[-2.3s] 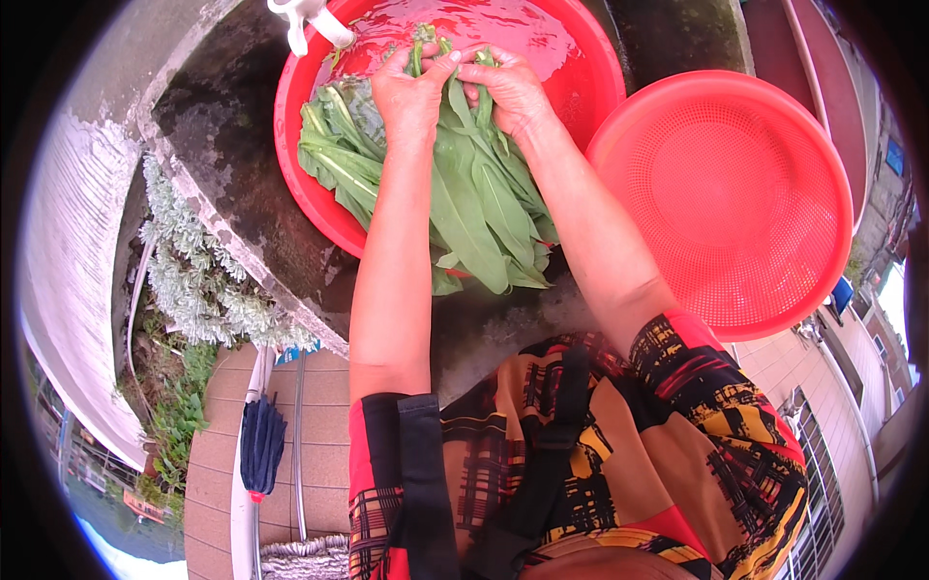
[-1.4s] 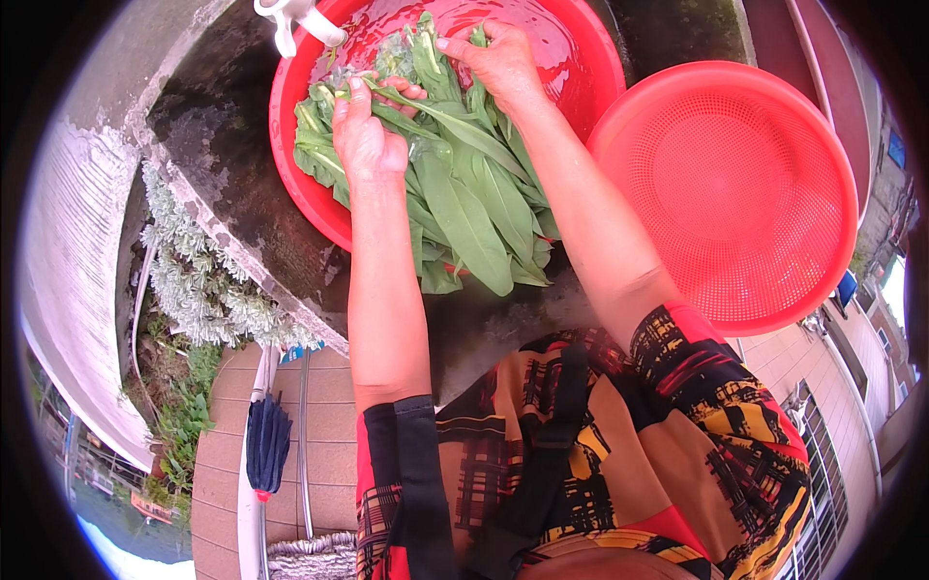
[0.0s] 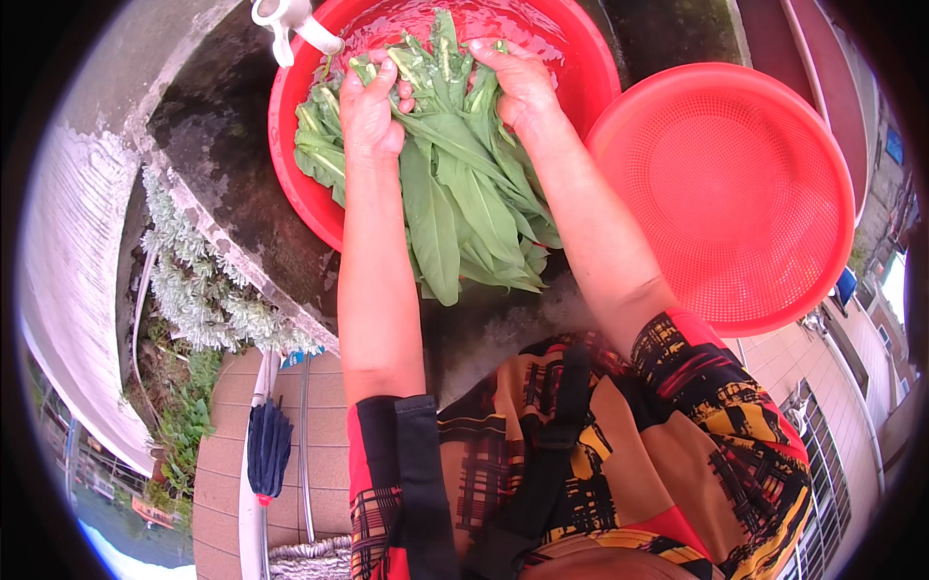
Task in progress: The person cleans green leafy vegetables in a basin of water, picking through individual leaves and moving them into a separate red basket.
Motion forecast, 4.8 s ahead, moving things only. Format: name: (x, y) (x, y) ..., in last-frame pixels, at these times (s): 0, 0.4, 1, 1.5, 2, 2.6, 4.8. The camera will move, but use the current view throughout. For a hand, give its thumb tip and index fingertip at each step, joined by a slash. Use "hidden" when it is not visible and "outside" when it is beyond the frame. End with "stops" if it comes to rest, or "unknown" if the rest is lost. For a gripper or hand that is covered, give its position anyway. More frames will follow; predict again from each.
left hand: (394, 58)/(383, 57) (417, 67)/(393, 63) (413, 69)/(399, 53) (411, 75)/(404, 53) (427, 68)/(423, 49) (399, 59)/(418, 62) (433, 75)/(416, 56)
right hand: (470, 46)/(474, 41) (460, 64)/(466, 54) (473, 55)/(476, 49) (462, 60)/(466, 51) (461, 55)/(467, 54) (463, 18)/(468, 24) (473, 23)/(474, 24)

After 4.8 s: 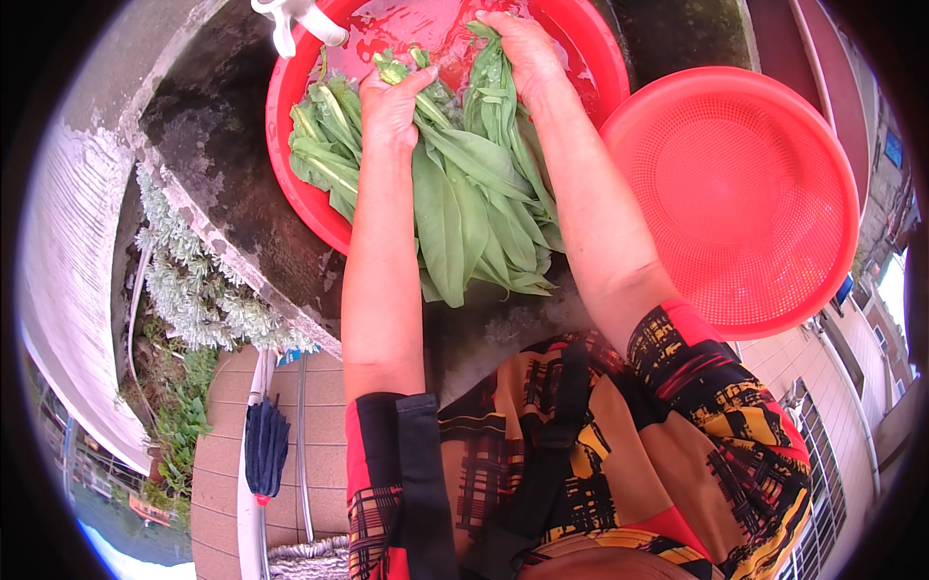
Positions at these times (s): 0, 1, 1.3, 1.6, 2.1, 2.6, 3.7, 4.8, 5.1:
bunch of long green leaves: (472, 167) (472, 170) (472, 170) (476, 167) (465, 176) (478, 124) (556, 29) (424, 141) (430, 91)
left hand: (436, 70)/(418, 51) (428, 63)/(416, 52) (431, 66)/(419, 58) (425, 77)/(406, 59) (411, 85)/(401, 70) (241, 65)/outside (380, 108)/(379, 91) (339, 120)/(396, 80) (385, 131)/(384, 110)
right hand: (477, 18)/(478, 19) (453, 39)/(456, 41) (438, 50)/(441, 43) (485, 11)/(484, 17) (462, 27)/(469, 29) (397, 38)/outside unknown

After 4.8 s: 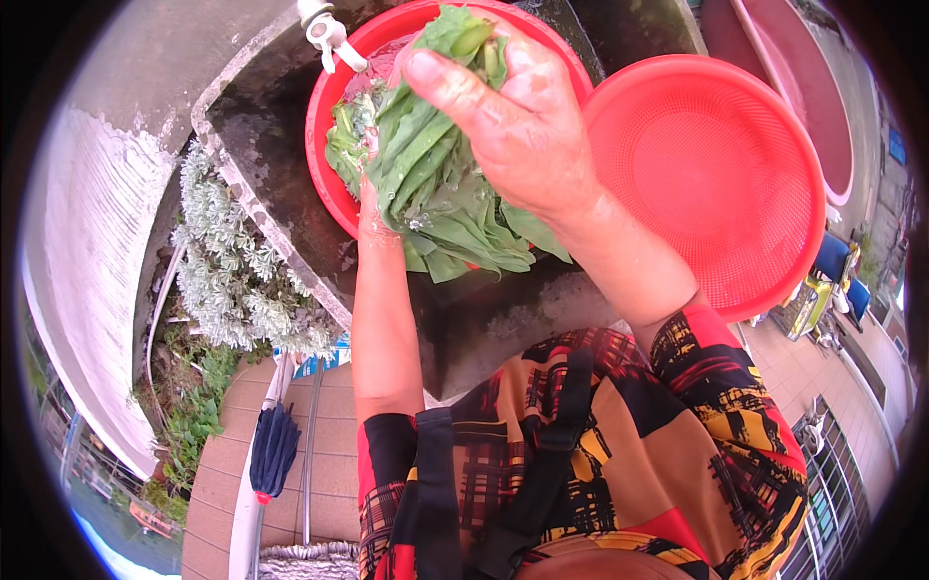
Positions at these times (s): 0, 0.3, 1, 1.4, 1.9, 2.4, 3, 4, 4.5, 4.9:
bunch of long green leaves: (433, 130) (446, 114) (446, 103) (548, 98) (706, 188) (674, 172) stops
left hand: (370, 121)/(416, 96) (406, 139)/(406, 125) (426, 142)/(398, 120) (407, 173)/(374, 146) (442, 215)/(417, 190) (434, 230)/(416, 207) (458, 129)/(443, 106) (417, 151)/(400, 122) (419, 152)/(404, 125) (422, 150)/(407, 125)
right hand: (410, 63)/(423, 77) (491, 27)/(496, 30) (483, 42)/(497, 41) (710, 39)/(702, 37) (819, 172)/(813, 161) (736, 199)/(768, 186) (483, 96)/(510, 93) (402, 70)/(405, 65) (435, 44)/(431, 39) (458, 61)/(463, 63)

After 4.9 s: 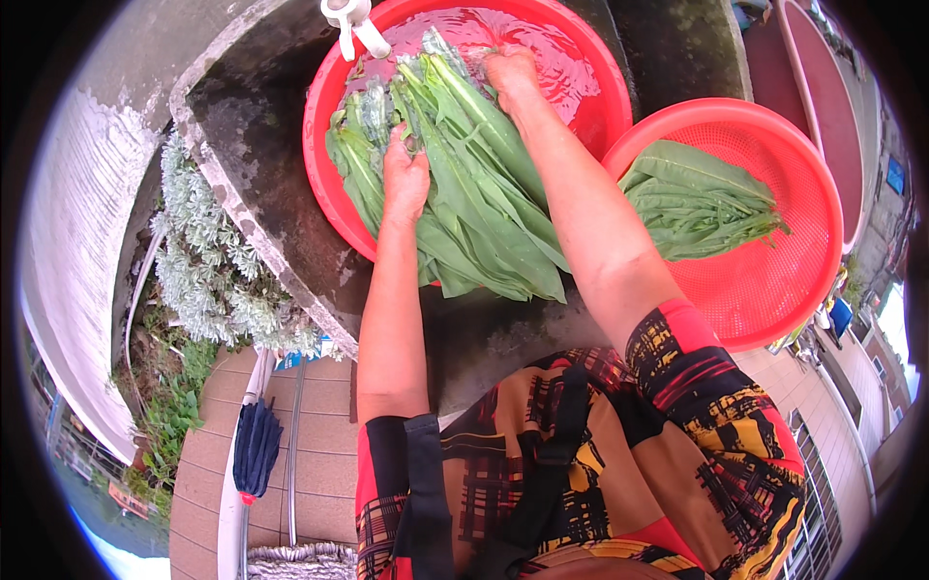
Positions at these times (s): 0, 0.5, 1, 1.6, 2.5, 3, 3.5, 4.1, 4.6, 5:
right hand: (472, 53)/(477, 57) (433, 73)/(441, 54) (497, 55)/(494, 55) (451, 29)/(461, 39) (503, 39)/(502, 31) (509, 15)/(496, 17) (492, 36)/(496, 32) (483, 33)/(489, 33) (454, 43)/(456, 37) (479, 26)/(485, 27)

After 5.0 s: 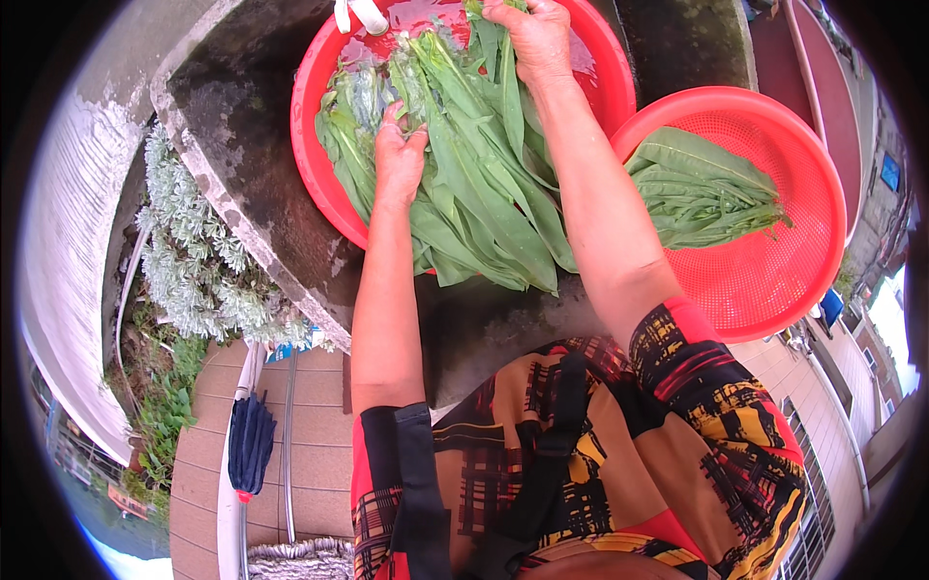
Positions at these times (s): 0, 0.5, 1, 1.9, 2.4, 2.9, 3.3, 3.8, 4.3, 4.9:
bunch of long green leaves: (479, 165) (480, 163) (486, 163) (500, 175) (501, 173) (498, 175) (497, 177) stops
left hand: (422, 129)/(405, 102) (425, 129)/(408, 100) (426, 125)/(391, 90) (455, 70)/(436, 56) (451, 72)/(430, 55) (480, 32)/(476, 39) (406, 45)/(408, 40) (454, 61)/(438, 49) (438, 75)/(430, 57) (452, 92)/(429, 62)
right hand: (483, 5)/(489, 6) (495, 9)/(500, 11) (491, 12)/(503, 21) (493, 21)/(495, 32) (511, 15)/(491, 28) (479, 24)/(471, 37) (501, 19)/(479, 34) (442, 35)/(446, 30) (482, 22)/(484, 27) (482, 25)/(495, 25)

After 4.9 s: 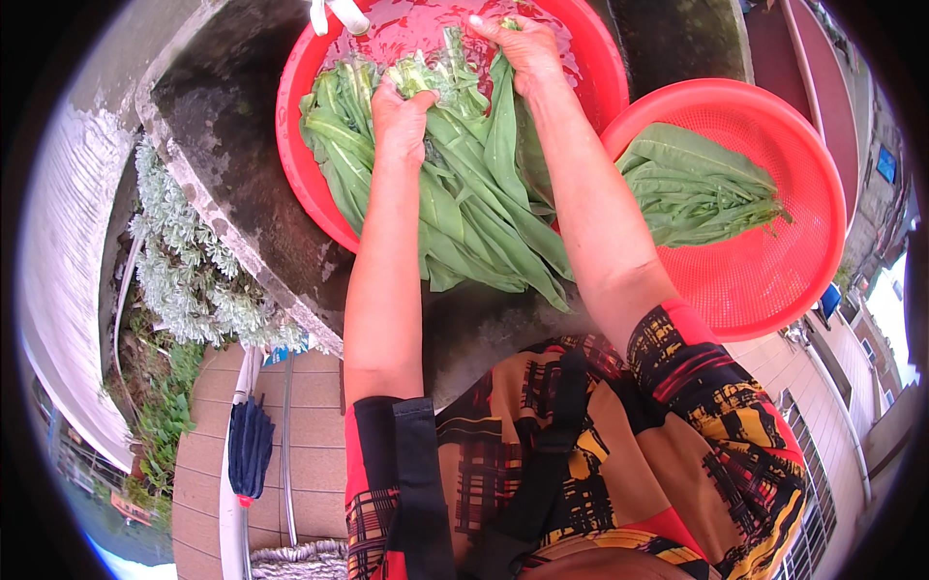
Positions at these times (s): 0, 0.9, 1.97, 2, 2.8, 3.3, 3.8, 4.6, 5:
left hand: (440, 89)/(416, 60) (456, 72)/(433, 46) (459, 76)/(439, 54) (458, 77)/(437, 55) (430, 88)/(407, 59) (422, 88)/(414, 69) (417, 91)/(409, 76) (443, 90)/(414, 61) (437, 92)/(417, 63)
right hand: (471, 20)/(484, 20) (445, 52)/(447, 40) (446, 43)/(448, 46) (445, 49)/(448, 51) (439, 76)/(459, 58) (461, 93)/(459, 66) (501, 47)/(500, 43) (451, 54)/(447, 52) (439, 64)/(432, 49)

